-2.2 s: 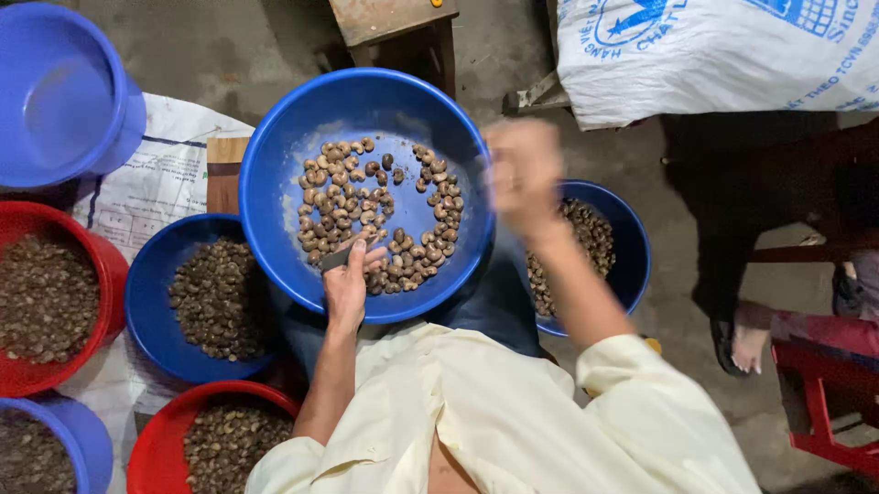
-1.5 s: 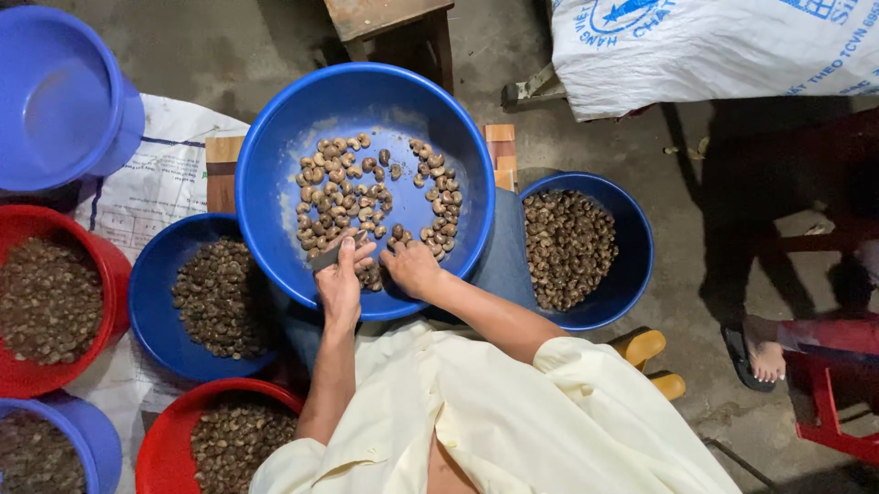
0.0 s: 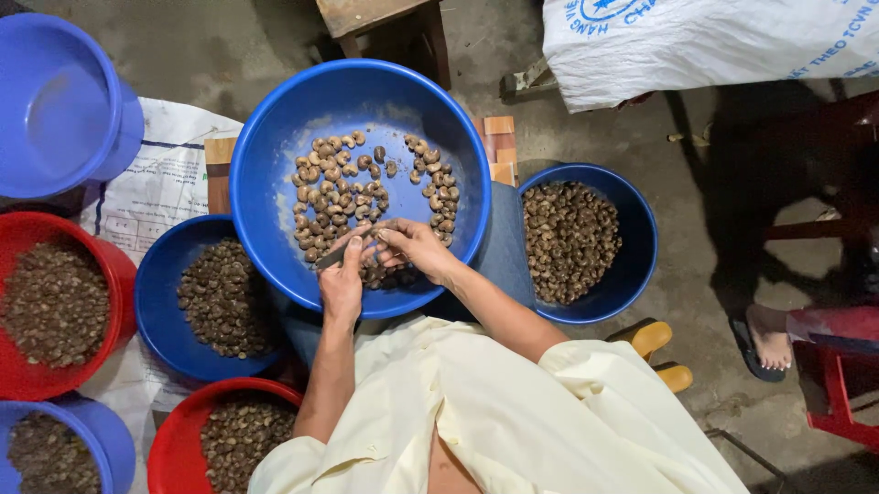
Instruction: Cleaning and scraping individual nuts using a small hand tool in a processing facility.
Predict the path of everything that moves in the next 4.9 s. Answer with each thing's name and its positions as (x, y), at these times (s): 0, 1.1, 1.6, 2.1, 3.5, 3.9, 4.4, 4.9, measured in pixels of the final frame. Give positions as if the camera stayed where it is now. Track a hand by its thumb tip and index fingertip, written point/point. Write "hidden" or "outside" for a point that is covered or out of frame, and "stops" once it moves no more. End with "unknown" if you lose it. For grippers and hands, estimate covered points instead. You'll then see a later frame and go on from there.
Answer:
brown cashew nut: (374, 236) (379, 238) (381, 240) (379, 236) (394, 234) hidden hidden hidden
right hand: (381, 233)/(373, 228) (383, 241)/(387, 230) (386, 247)/(392, 235) (384, 234)/(383, 228) (393, 246)/(396, 232) (519, 225)/(525, 216) (489, 216)/(470, 197) (440, 450)/(408, 460)

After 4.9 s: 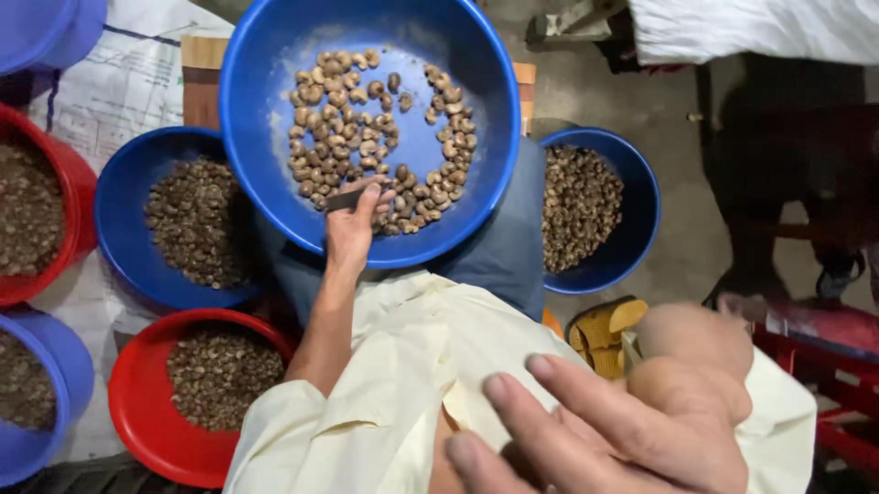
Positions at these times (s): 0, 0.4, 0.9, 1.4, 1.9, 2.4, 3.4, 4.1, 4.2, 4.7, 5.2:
left hand: (372, 187)/(381, 180) (372, 187)/(382, 180) (363, 181)/(370, 174) (368, 178)/(374, 169) (364, 173)/(367, 166) (373, 174)/(374, 166) stops
right hand: (498, 435)/(463, 443) (521, 209)/(492, 181) (405, 177)/(397, 170) (403, 169)/(399, 162) (394, 178)/(392, 164) (393, 176)/(389, 164) (387, 180)/(388, 163) (395, 169)/(384, 159) (395, 169)/(385, 160) (393, 173)/(385, 159) (390, 175)/(387, 162)

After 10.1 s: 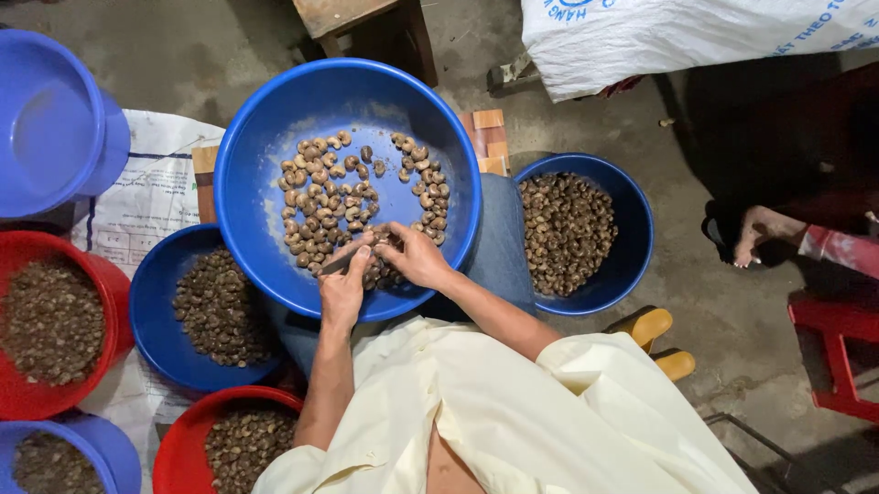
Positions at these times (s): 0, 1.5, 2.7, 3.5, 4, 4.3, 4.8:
right hand: (371, 246)/(384, 222) (391, 230)/(390, 217) (371, 239)/(364, 231) (373, 246)/(374, 232) (374, 249)/(377, 232) (371, 244)/(372, 232) (374, 250)/(379, 239)

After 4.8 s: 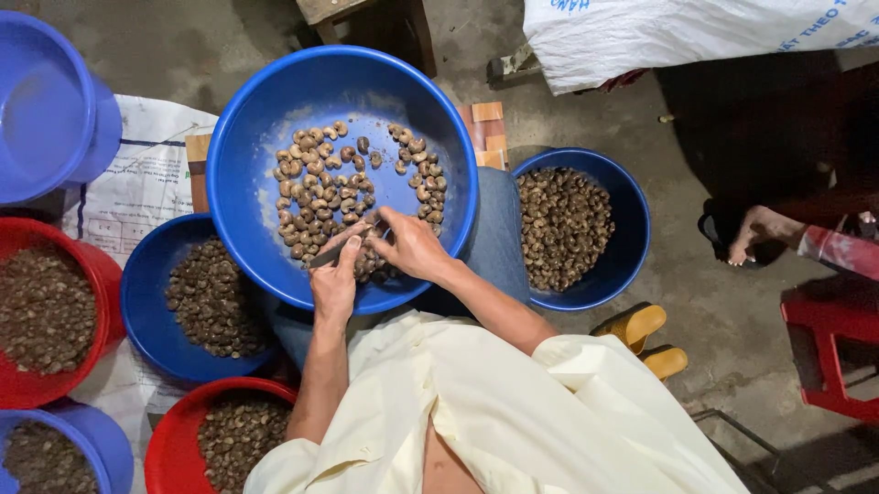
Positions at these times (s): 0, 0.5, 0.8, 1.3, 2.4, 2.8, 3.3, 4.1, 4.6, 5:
brown cashew nut: (371, 232) (506, 168) hidden hidden hidden hidden hidden hidden hidden hidden
right hand: (370, 242)/(376, 230) (502, 178)/(508, 163) (548, 195)/(579, 193) (423, 206)/(417, 186) (390, 257)/(385, 253) (377, 260)/(382, 248) (366, 230)/(367, 229) (364, 233)/(365, 220) stops

